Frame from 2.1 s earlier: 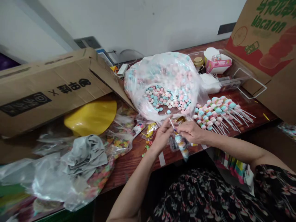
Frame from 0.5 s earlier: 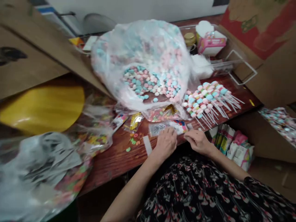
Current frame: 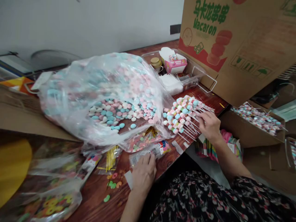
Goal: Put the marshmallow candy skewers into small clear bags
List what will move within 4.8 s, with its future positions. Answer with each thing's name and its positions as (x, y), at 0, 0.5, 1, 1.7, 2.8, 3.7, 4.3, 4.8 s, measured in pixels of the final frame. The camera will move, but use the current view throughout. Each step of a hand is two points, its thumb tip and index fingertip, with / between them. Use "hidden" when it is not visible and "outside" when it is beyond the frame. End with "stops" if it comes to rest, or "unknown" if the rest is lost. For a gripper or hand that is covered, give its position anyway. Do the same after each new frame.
pastel marshmallow skewer: hidden hidden (186, 123) (167, 149) (166, 152) (168, 155) (170, 154) (168, 155)
small clear printed bag: (150, 153) (150, 153) (150, 153) (155, 155) (156, 154) (158, 152) stops
left hand: (151, 161)/(155, 155) (152, 158)/(154, 155) (154, 156)/(154, 158) (151, 157)/(153, 157) (155, 158)/(157, 150) (163, 161)/(163, 159) (162, 162)/(167, 147) (162, 163)/(163, 141)
right hand: (199, 118)/(197, 118) (198, 114)/(198, 114) (194, 125)/(192, 124) (190, 140)/(185, 142) (186, 145)/(182, 148) (187, 147)/(185, 151) (187, 144)/(185, 148) (183, 144)/(182, 147)

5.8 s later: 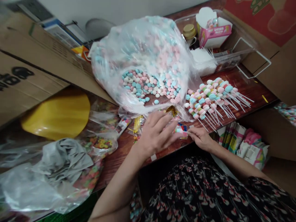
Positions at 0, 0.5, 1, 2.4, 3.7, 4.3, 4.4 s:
pastel marshmallow skewer: (179, 130) (168, 131) (166, 130) (169, 128) (164, 131) stops
small clear printed bag: (161, 130) (147, 127) (149, 131) (151, 125) stops
left hand: (176, 138)/(174, 128) (134, 129)/(144, 119) (143, 113)/(148, 123) (149, 116)/(156, 124) (146, 117)/(157, 123) (147, 118)/(157, 125) (147, 119)/(157, 125)
right hand: (189, 133)/(189, 138) (183, 135)/(182, 140) (186, 131)/(181, 130) (187, 132)/(183, 131) (181, 140)/(178, 141) (180, 141)/(179, 143) (180, 138)/(178, 141)

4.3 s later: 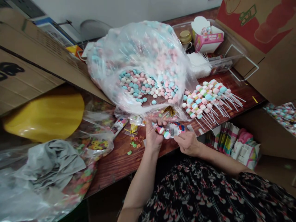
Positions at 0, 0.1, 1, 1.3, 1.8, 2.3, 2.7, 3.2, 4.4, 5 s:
pastel marshmallow skewer: (161, 131) (163, 131) (160, 130) (162, 129) (167, 124) (158, 126) (153, 133) (157, 132) (159, 133) (156, 133)
small clear printed bag: (147, 123) (147, 123) (140, 125) (142, 124) (139, 125) (136, 127) (134, 128) (134, 128) (140, 134) (138, 135)
left hand: (146, 117)/(156, 123) (146, 117)/(156, 124) (132, 121)/(149, 125) (142, 121)/(153, 125) unknown
right hand: (179, 139)/(177, 142) (178, 137)/(176, 140) (175, 135)/(178, 140) (176, 135)/(175, 137) (177, 132)/(176, 130) (168, 132)/(170, 134) (168, 137)/(170, 140) (169, 134)/(168, 138) (170, 134)/(171, 136) (170, 132)/(168, 134)

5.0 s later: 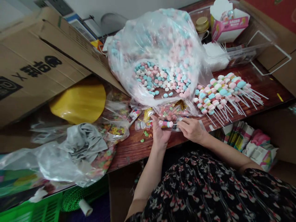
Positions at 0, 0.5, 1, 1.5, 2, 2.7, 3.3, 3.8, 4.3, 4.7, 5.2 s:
pastel marshmallow skewer: (166, 125) (166, 125) (165, 125) (167, 124) (162, 125) (164, 126) (165, 126) (163, 124) (155, 122) (147, 115) (158, 121)
small clear printed bag: (150, 125) (151, 125) (149, 120) (151, 122) (148, 122) (153, 124) (155, 124) (158, 122) (152, 121) (146, 116) (158, 121)
left hand: (152, 115)/(163, 121) (156, 117)/(166, 123) (148, 123)/(158, 116) (149, 114)/(159, 122) (145, 119)/(159, 125) (148, 118)/(157, 119) (147, 116)/(156, 123) (156, 118)/(165, 121) (160, 118)/(164, 126) (176, 133)/(174, 131) (167, 123)/(166, 125)
right hand: (179, 125)/(178, 126) (180, 126)/(181, 128) (179, 127)/(184, 133) (181, 127)/(181, 131) (173, 127)/(178, 133) (175, 128)/(178, 132) (178, 129)/(181, 133) (174, 128)/(175, 131) (175, 132)/(176, 137) (173, 119)/(171, 122) (166, 119)/(165, 121)

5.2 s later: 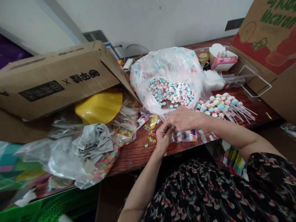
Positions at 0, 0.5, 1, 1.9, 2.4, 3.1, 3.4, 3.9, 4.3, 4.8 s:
pastel marshmallow skewer: (167, 125) (166, 132) (172, 130) (173, 131) (175, 132) (176, 132) (177, 133) (176, 130) (177, 135) (182, 140)
small clear printed bag: (167, 125) (166, 134) (172, 131) (173, 132) (175, 133) (176, 133) (177, 134) (176, 131) (177, 136) (183, 142)
left hand: (175, 126)/(173, 129) (164, 125)/(163, 128) (176, 135)/(174, 127) (177, 134)/(176, 126) (178, 135)/(177, 128) (180, 136)/(178, 130) (180, 137)/(179, 131) (174, 131)/(176, 132) (176, 133)/(176, 132) (178, 133)/(180, 132)
right hand: (174, 124)/(173, 126) (174, 126)/(166, 129) (178, 125)/(176, 128) (175, 132)/(175, 132) (179, 137)/(177, 134) (182, 130)/(176, 130) (183, 132)/(180, 135) (179, 132)/(178, 124) (179, 132)/(175, 132) (176, 131)/(177, 132)

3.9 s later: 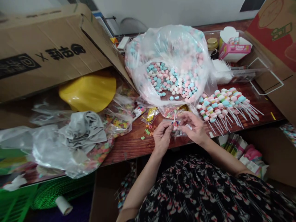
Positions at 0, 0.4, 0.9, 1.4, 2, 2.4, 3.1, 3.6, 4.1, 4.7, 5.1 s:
pastel marshmallow skewer: (175, 126) (176, 131) (181, 136) (170, 142) (154, 154) (141, 160) (143, 145) (170, 128) (173, 133) (175, 129) (177, 131)
small clear printed bag: (175, 127) (176, 132) (182, 139) (168, 147) (152, 160) (140, 164) (143, 147) (170, 130) (172, 136) (175, 131) (177, 132)
gold twist tie: hidden hidden hidden hidden hidden hidden hidden (178, 117) (176, 122) (177, 125) (181, 127)
left hand: (174, 127)/(175, 127) (175, 128)/(175, 127) (177, 129)/(179, 128) (176, 131)/(176, 135) (161, 143)/(162, 150) (143, 149)/(146, 152) (144, 139)/(147, 143) (173, 119)/(173, 121) (175, 124)/(175, 128) (176, 125)/(177, 130) (181, 128)/(181, 133)
right hand: (179, 129)/(178, 120) (179, 128)/(175, 128) (176, 126)/(176, 127) (180, 130)/(172, 132) (165, 138)/(160, 141) (148, 133)/(149, 134) (150, 133)/(149, 135) (184, 120)/(185, 123) (179, 123)/(172, 122) (176, 127)/(180, 127) (178, 129)/(181, 131)

